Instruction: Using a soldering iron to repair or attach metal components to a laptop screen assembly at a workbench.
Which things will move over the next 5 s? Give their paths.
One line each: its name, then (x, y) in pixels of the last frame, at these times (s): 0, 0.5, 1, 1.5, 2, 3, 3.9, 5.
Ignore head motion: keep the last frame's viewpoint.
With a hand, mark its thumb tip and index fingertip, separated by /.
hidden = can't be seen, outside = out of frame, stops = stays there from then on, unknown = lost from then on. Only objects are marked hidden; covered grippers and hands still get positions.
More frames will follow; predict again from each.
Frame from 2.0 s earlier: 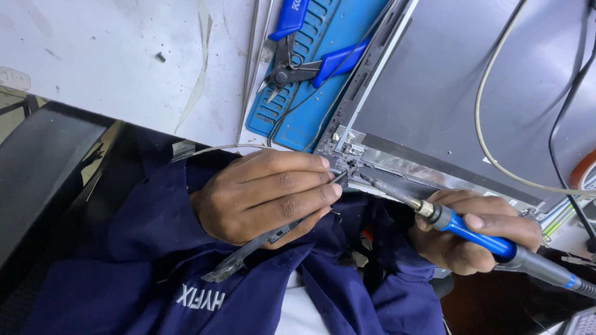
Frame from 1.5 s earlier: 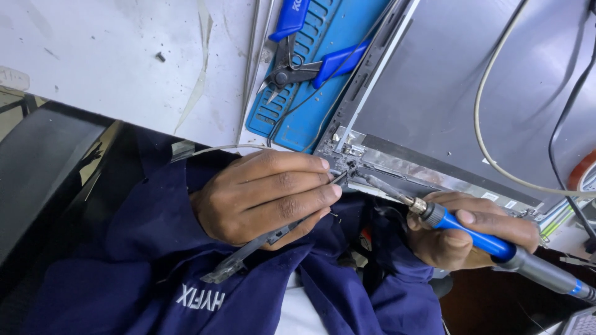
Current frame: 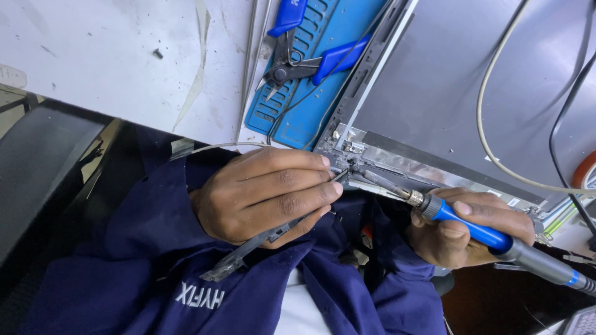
blue and grey soldering iron: (464, 221) (507, 245) (512, 262) (485, 299) (455, 283) (454, 283) (476, 249) (459, 236)
dark grey plastic strip: (264, 236) (169, 274) (191, 119) (190, 121) (190, 121) (190, 121) (186, 108) (348, 127)
left hand: (332, 197)/(338, 188) (156, 165)/(196, 164) (99, 145)/(177, 58) (438, 326)/(440, 245) (438, 291)/(434, 236) (448, 309)/(455, 256) (173, 197)/(251, 177) (333, 204)/(337, 203)
right hand: (459, 224)/(470, 213) (509, 249)/(517, 237) (509, 270)/(521, 255) (484, 306)/(503, 297) (461, 290)/(470, 286) (457, 280)/(457, 267) (467, 255)/(475, 236) (457, 242)/(458, 224)

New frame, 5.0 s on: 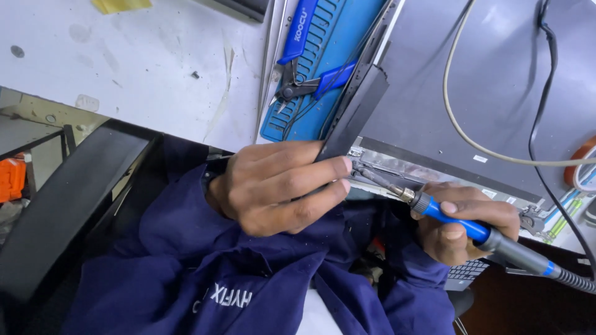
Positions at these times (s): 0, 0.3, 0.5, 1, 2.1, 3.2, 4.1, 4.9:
dark grey plastic strip: (349, 124) (347, 122) (344, 120) (344, 115) (348, 114) stops
left hand: (341, 186)/(344, 185) (345, 174)/(344, 177) (343, 173)/(343, 175) (342, 170)/(343, 171) (344, 166)/(346, 169) stops

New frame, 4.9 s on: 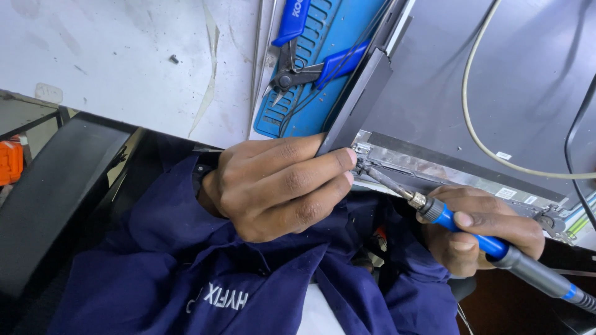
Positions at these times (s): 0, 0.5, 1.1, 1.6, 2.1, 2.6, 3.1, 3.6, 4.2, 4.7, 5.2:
blue and grey soldering iron: (466, 229) (468, 229) (471, 227) (478, 225) stops
right hand: (467, 240)/(472, 220) (470, 238)/(476, 221) (473, 233)/(478, 215) (478, 238)/(483, 213) (479, 238)/(483, 214) (479, 233)/(480, 214) (479, 235)/(482, 215) (480, 236)/(485, 217) (478, 237)/(485, 215) (483, 237)/(486, 217) (479, 234)/(484, 214)

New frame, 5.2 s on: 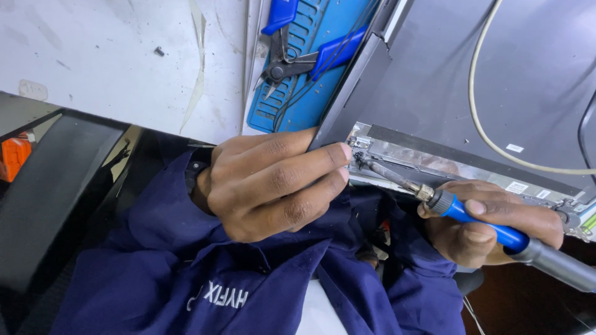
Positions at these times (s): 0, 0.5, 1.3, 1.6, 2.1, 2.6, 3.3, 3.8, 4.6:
left hand: (337, 172)/(342, 173) (334, 175)/(341, 174) (331, 178)/(341, 176) (328, 181)/(338, 179) stops

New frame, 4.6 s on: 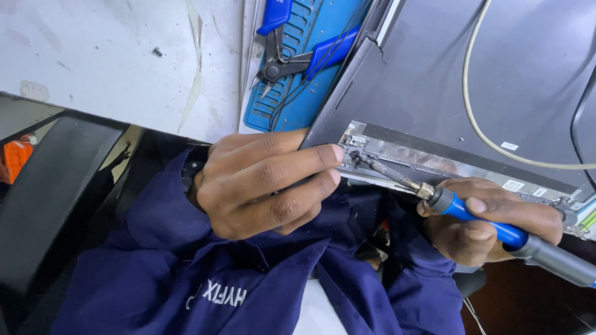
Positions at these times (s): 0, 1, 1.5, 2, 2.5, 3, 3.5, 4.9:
blue and grey soldering iron: (479, 219) (477, 218) (474, 219) (479, 218) (471, 219) (473, 221) (475, 219) (541, 278)
dark grey plastic strip: (341, 97) (342, 97) (342, 96) (339, 95) (339, 96) (340, 97) (342, 96) (282, 284)
left hand: (322, 178)/(333, 176) (320, 180)/(334, 175) (323, 178)/(335, 173) (317, 184)/(331, 175) (315, 177)/(333, 175) (315, 175)/(332, 175) (315, 172)/(333, 175) (317, 276)/(329, 268)
right hand: (485, 231)/(493, 211) (481, 227)/(483, 210) (477, 230)/(485, 211) (484, 231)/(488, 209) (475, 232)/(486, 213) (476, 233)/(484, 213) (479, 233)/(486, 212) (539, 287)/(552, 263)

